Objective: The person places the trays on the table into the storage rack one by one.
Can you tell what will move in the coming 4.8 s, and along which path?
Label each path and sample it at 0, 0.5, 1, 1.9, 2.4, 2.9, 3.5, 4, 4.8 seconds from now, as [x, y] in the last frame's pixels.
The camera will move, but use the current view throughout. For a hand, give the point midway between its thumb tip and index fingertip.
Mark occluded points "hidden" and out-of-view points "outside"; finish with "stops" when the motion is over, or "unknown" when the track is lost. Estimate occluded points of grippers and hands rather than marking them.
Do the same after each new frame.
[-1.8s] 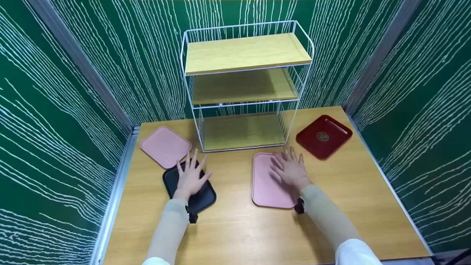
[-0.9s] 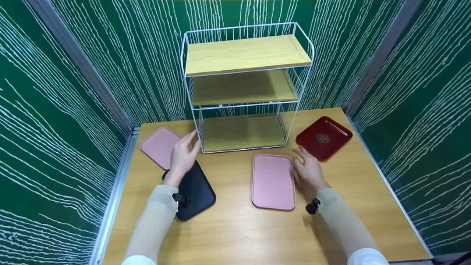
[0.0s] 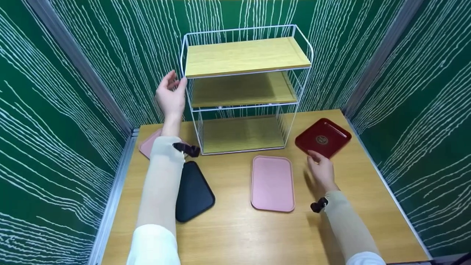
left hand: [188, 73] [192, 62] [192, 66] stops
right hand: [318, 152] [330, 153] [340, 158] [334, 157] [332, 158] [330, 158] [331, 159] [338, 160] [341, 160]

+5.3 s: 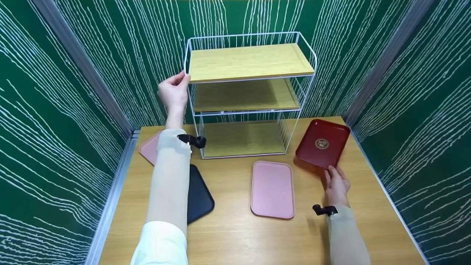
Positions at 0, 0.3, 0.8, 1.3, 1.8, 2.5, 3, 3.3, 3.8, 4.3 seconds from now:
dark red tray with gold emblem: [322, 144] [326, 140] [331, 132] [337, 122] [345, 117] [356, 107] [343, 101] [337, 101] [322, 100] [303, 97]
right hand: [341, 163] [343, 161] [348, 155] [357, 148] [366, 144] [373, 139] [364, 137] [361, 137] [346, 137] [329, 134]

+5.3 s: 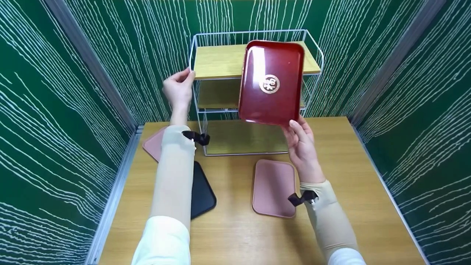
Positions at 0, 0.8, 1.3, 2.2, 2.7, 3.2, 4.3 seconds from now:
dark red tray with gold emblem: [271, 83] [252, 75] [237, 69] [228, 62] stops
right hand: [301, 116] [289, 93] [273, 79] [261, 72] [260, 73] [261, 73] [269, 113]

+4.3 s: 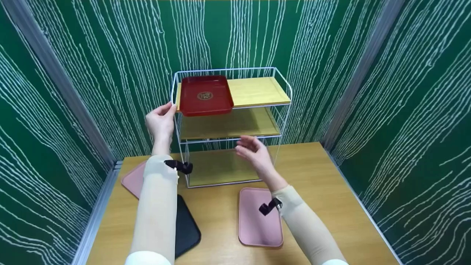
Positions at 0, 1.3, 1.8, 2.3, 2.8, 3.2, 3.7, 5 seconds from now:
right hand: [248, 140] [278, 194] [285, 204] [286, 215] stops

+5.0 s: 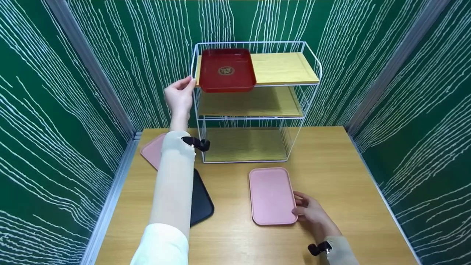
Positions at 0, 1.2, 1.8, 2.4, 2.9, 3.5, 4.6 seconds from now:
pink rectangular tray: [273, 196] [265, 174] [264, 169] [262, 155] [259, 138] [248, 126] [242, 119]
right hand: [302, 200] [296, 182] [295, 176] [295, 163] [291, 149] [281, 136] [274, 136]

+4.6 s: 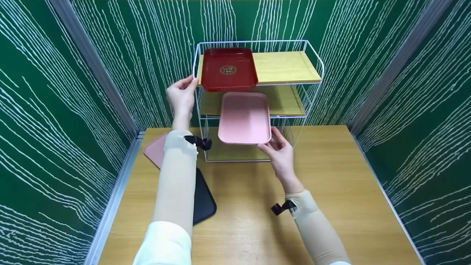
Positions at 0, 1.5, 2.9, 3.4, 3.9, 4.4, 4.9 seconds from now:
pink rectangular tray: [244, 119] [235, 103] stops
right hand: [276, 135] [264, 118] [261, 114] [299, 104] [324, 92] stops

